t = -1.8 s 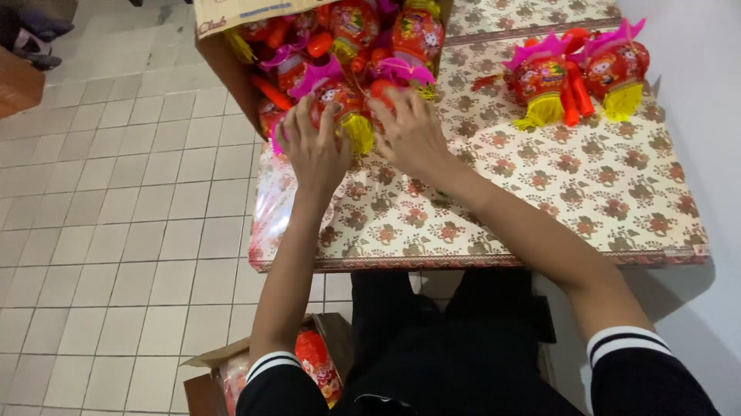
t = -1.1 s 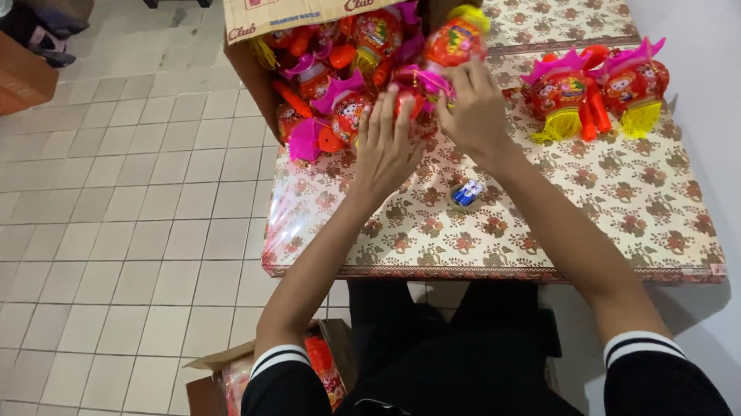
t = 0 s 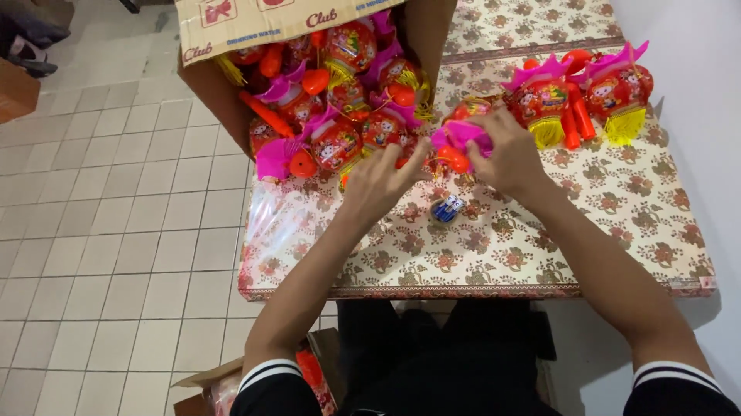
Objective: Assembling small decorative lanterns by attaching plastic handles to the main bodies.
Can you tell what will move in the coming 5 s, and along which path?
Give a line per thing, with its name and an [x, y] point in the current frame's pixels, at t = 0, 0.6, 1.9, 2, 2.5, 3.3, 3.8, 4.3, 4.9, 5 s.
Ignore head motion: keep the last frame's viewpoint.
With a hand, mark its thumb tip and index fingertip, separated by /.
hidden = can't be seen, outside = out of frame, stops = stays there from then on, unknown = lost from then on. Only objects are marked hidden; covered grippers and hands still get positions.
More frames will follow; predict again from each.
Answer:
red lantern with pink top and yellow tassel: [467, 125] [459, 112] stops
orange-red plastic handle tube: hidden [419, 169] [422, 183] [420, 184] [426, 184] [426, 183] [425, 187] [424, 188] [423, 187] [429, 185]
left hand: [427, 171]/[427, 141] [420, 182]/[409, 172] [421, 197]/[415, 186] [424, 197]/[418, 184] [426, 195]/[424, 180] [426, 198]/[419, 179] [432, 199]/[424, 182] [433, 200]/[421, 181] [434, 194]/[419, 191] [432, 187]/[422, 192]
right hand: [469, 146]/[468, 124] [447, 162]/[444, 149] [428, 201]/[440, 211] [434, 184]/[446, 189] [435, 186]/[443, 178] [434, 191]/[441, 173] [437, 193]/[449, 181] [440, 189]/[448, 183] [438, 186]/[451, 184] [438, 183]/[451, 185]

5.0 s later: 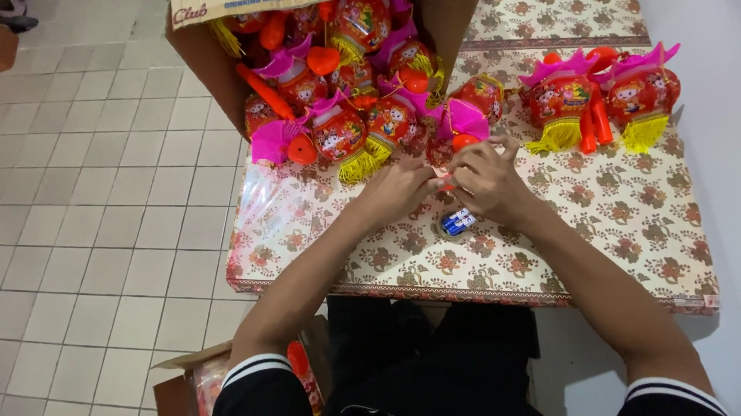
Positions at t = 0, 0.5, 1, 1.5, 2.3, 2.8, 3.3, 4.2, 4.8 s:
orange-red plastic handle tube: [438, 181] [429, 165] [424, 154] [426, 167] [434, 174] [426, 164] [435, 178] [412, 170] [438, 182]
small orange-red handle cap: [457, 174] [459, 167] [450, 183] [459, 195] [459, 195] [459, 195] [459, 197] [459, 201] [458, 185]
blue and white battery: [455, 218] [455, 218] [455, 218] [451, 220] [460, 169] hidden hidden hidden hidden
blue and white battery: [460, 224] [460, 224] [460, 224] [460, 224] [460, 224] [455, 223] [466, 192] hidden hidden
left hand: [441, 184]/[429, 188] [434, 175]/[437, 162] [431, 168]/[436, 151] [439, 175]/[430, 165] [445, 186]/[442, 165] [439, 176]/[434, 155] [441, 191]/[437, 175] [427, 174]/[417, 183] [443, 187]/[443, 184]
right hand: [446, 179]/[461, 183] [451, 167]/[460, 156] [441, 189]/[444, 166] [459, 230]/[461, 215] [471, 174]/[483, 164] [467, 214]/[469, 204] [473, 195]/[476, 186] [454, 192]/[448, 177] [449, 197]/[459, 181]

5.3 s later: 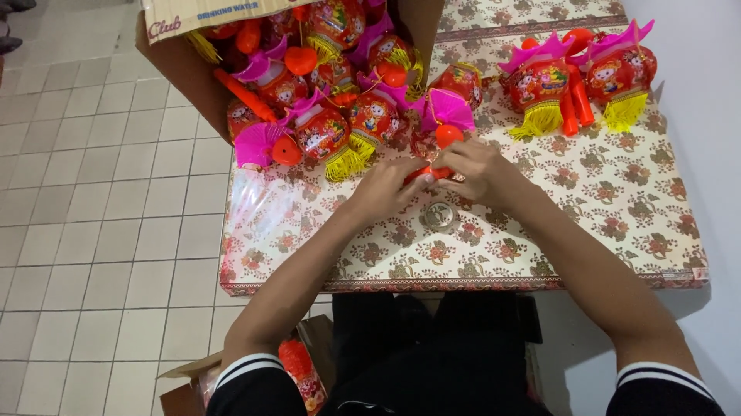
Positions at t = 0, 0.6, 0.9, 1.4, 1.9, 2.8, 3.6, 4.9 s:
left hand: [431, 181]/[431, 173] [422, 177]/[432, 173] [416, 178]/[422, 169] [419, 179]/[426, 164] [416, 177]/[421, 161] [420, 177]/[424, 161] [422, 175]/[424, 160] [418, 178]/[416, 166]

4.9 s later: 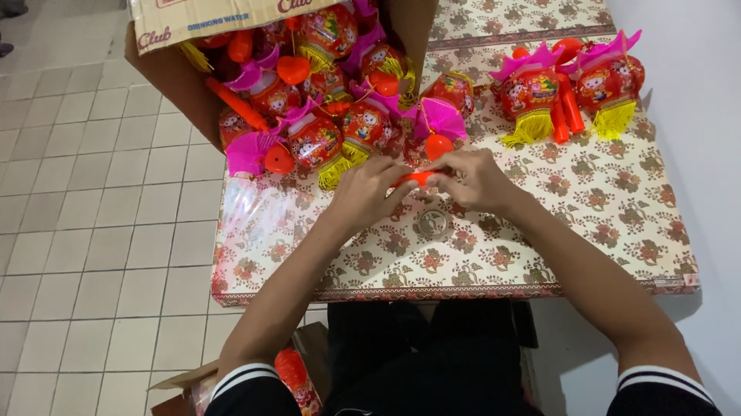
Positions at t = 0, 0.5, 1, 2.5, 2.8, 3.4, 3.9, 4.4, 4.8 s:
red lantern with pink top and yellow tassel: [446, 103] [446, 103] [446, 103] [446, 103] [446, 103] [434, 141] [444, 134] [451, 122] [467, 107]
orange-red plastic handle tube: [413, 179] [417, 180] [416, 173] [420, 179] [419, 182] [370, 131] [350, 114] [358, 120] [379, 129]
small orange-red handle cap: [433, 177] [434, 176] [439, 169] [436, 169] [418, 151] [375, 109] [351, 90] [362, 99] [387, 112]
left hand: [411, 186]/[409, 174] [411, 180]/[403, 184] [412, 180]/[412, 169] [419, 188]/[416, 197] [422, 193]/[415, 174] [385, 149]/[381, 125] [346, 131]/[349, 109] [345, 133]/[375, 126] [373, 145]/[384, 129]
right hand: [428, 180]/[428, 174] [427, 184]/[425, 174] [430, 178]/[437, 164] [424, 179]/[424, 168] [430, 174]/[431, 166] [456, 149]/[450, 112] [440, 168]/[458, 106] [457, 150]/[477, 103] [457, 136]/[485, 82]

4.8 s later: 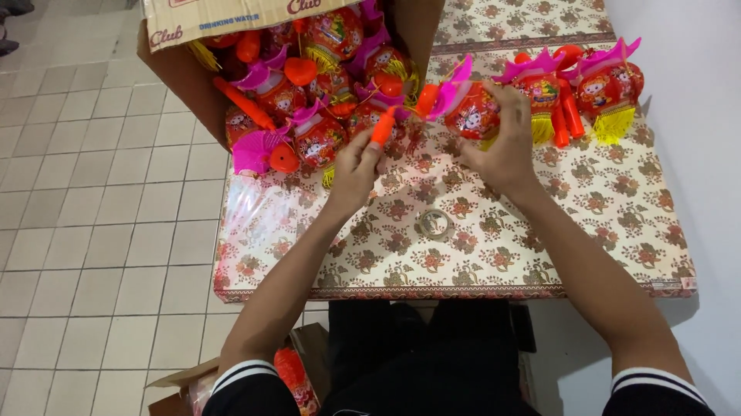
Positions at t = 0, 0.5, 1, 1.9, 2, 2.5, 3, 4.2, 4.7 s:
red lantern with pink top and yellow tassel: [469, 109] [450, 121] [457, 119] stops
orange-red plastic handle tube: [382, 129] [407, 165] [414, 178] [414, 175] [418, 175] [415, 178] [414, 180] [406, 192] [413, 192]
small orange-red handle cap: [390, 112] [424, 157] [433, 175] [433, 174] [434, 175] [436, 176] [436, 179] hidden hidden
left hand: [376, 145]/[387, 130] [407, 181]/[400, 171] [416, 190]/[417, 172] [411, 186]/[409, 170] [410, 183]/[409, 171] [412, 191]/[411, 173] [413, 197]/[416, 173] [406, 178]/[412, 194] [415, 190]/[419, 194]
right hand: [459, 137]/[486, 85] [458, 151]/[458, 92] [425, 183]/[427, 169] [420, 185]/[427, 167] [419, 186]/[425, 166] [420, 187]/[426, 168] [423, 188]/[433, 174] [424, 188]/[434, 186] [425, 192]/[435, 194]

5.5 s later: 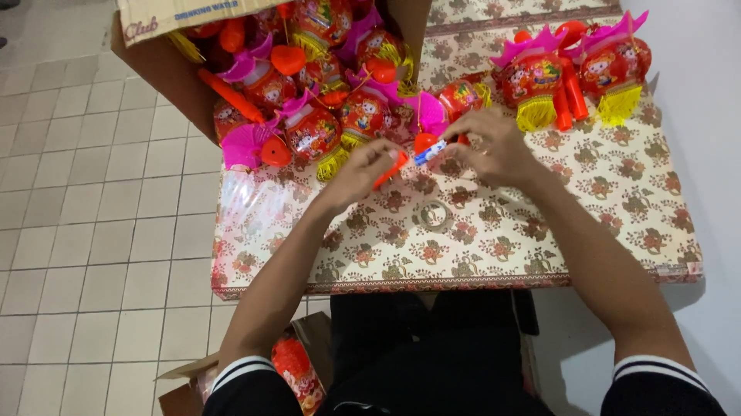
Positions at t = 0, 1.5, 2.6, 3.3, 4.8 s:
orange-red plastic handle tube: [390, 170] [378, 155] [405, 158] [408, 176] [405, 163]
small orange-red handle cap: [462, 140] [445, 158] [457, 187] [431, 172] [433, 156]
blue and white battery: hidden [426, 159] [436, 209] stops
blue and white battery: [430, 153] [428, 210] stops
left hand: [394, 153]/[405, 154] [405, 161]/[410, 150] [409, 167]/[407, 151] [420, 182]/[421, 169] [413, 179]/[401, 155]
right hand: [446, 148]/[444, 141] [425, 170]/[428, 157] [446, 210]/[444, 196] [426, 189]/[438, 174] [429, 164]/[431, 152]

